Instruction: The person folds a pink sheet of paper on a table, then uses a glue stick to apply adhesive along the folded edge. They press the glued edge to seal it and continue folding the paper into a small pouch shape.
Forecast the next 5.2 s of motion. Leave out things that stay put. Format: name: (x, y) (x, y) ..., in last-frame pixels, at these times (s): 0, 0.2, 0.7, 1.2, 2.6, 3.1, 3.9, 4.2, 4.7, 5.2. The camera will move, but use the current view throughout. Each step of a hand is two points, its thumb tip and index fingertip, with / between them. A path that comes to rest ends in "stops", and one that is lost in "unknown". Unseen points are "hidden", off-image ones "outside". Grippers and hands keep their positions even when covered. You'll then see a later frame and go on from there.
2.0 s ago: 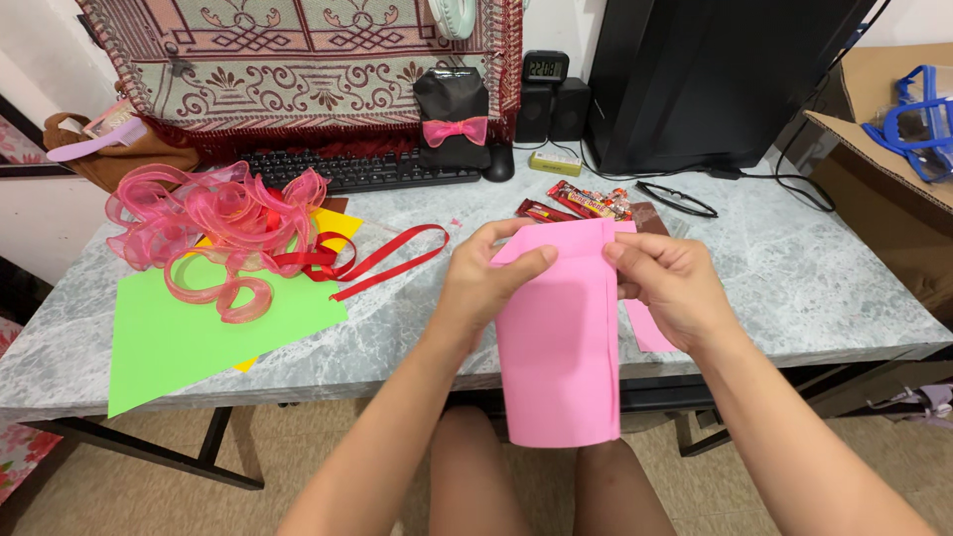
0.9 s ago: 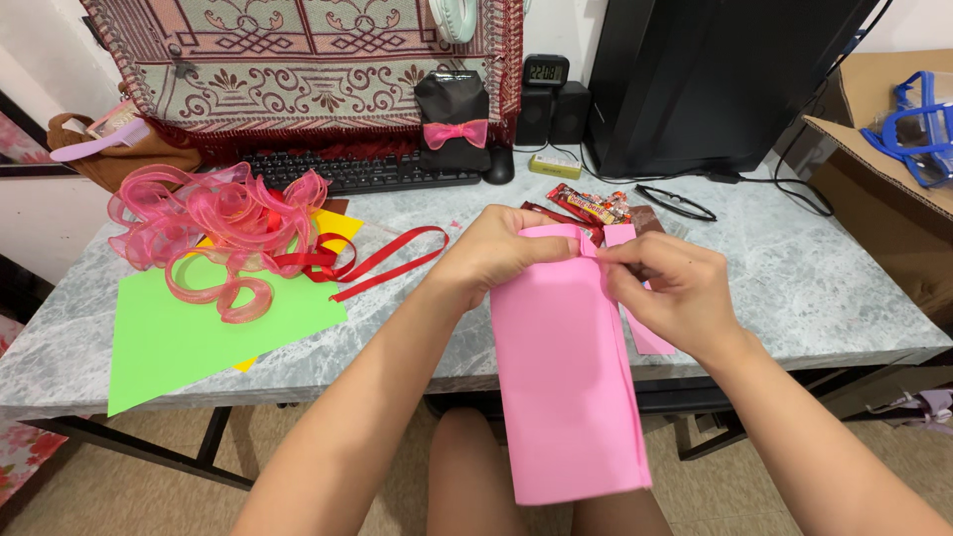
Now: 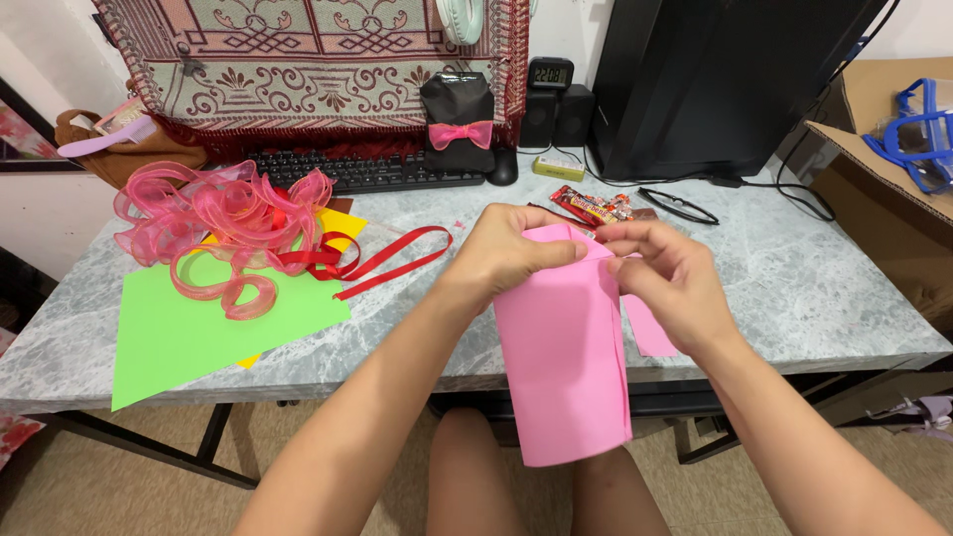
folded pink paper sheet: (563, 345) (565, 342) (558, 333) (578, 343) (582, 339) (577, 351) (540, 340) (557, 345) (575, 332) (581, 342)
left hand: (580, 252)/(576, 240) (581, 251)/(578, 239) (588, 245)/(583, 242) (548, 240)/(558, 244) (544, 252)/(553, 257) (543, 261)/(547, 264) (528, 293)/(519, 264) (532, 269)/(528, 254) (584, 293)/(589, 257) (582, 282)/(574, 275)
right hand: (615, 266)/(604, 241) (606, 255)/(597, 250) (612, 253)/(604, 256) (629, 252)/(619, 254) (622, 253)/(616, 242) (613, 258)/(601, 258) (587, 291)/(588, 271) (622, 274)/(609, 285) (630, 275)/(612, 274) (629, 275)/(613, 267)

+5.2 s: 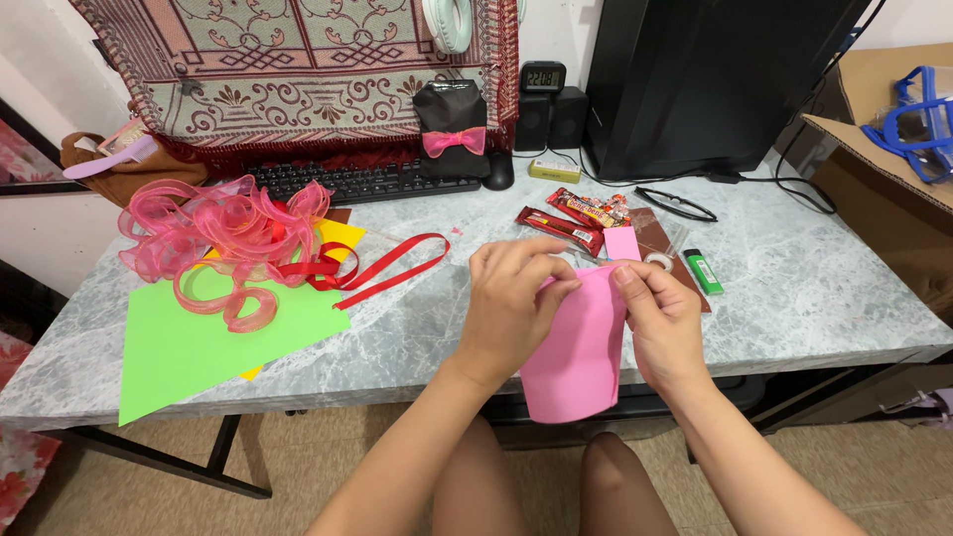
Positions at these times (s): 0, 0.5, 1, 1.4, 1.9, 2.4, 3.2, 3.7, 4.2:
folded pink paper sheet: (576, 344) (568, 335) (587, 351) (582, 315) (581, 320) (590, 316) (586, 322) (592, 301) (584, 292)
left hand: (573, 284)/(565, 278) (572, 289)/(572, 283) (585, 280)/(568, 268) (587, 264)/(566, 221) (589, 270)/(575, 215) (575, 272)/(562, 248) (589, 246)/(571, 234) (579, 280)/(581, 252) (567, 266)/(552, 250)
right hand: (623, 275)/(607, 267) (618, 275)/(620, 261) (611, 273)/(628, 240) (605, 273)/(624, 249) (605, 281)/(609, 255) (612, 275)/(620, 242) (598, 301)/(626, 202) (592, 304)/(618, 207) (595, 290)/(606, 224)

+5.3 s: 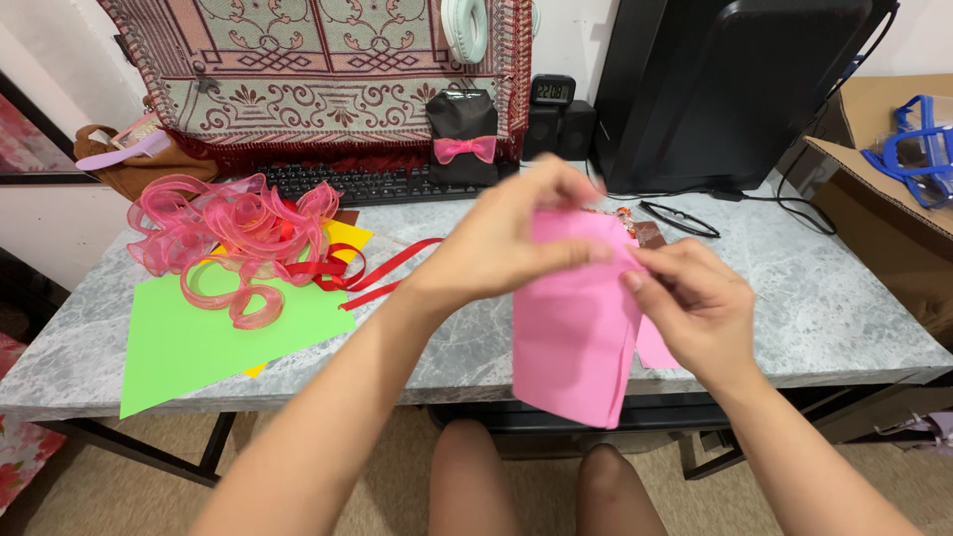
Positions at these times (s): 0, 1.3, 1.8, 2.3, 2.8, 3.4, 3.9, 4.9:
folded pink paper sheet: (573, 317) (558, 351) (565, 357) (559, 360) (551, 370) (559, 361) (577, 279) (581, 287)
left hand: (594, 253)/(582, 200) (605, 296)/(603, 269) (604, 298)/(597, 275) (603, 290)/(593, 285) (600, 291)/(580, 277) (595, 256)/(583, 220) (536, 335)/(531, 317) (567, 261)/(567, 229)
right hand: (630, 280)/(627, 252) (637, 309)/(624, 296) (640, 303)/(629, 293) (629, 305)/(625, 300) (616, 310)/(620, 299) (621, 283)/(614, 279) (655, 230)/(648, 230) (644, 253)/(638, 245)

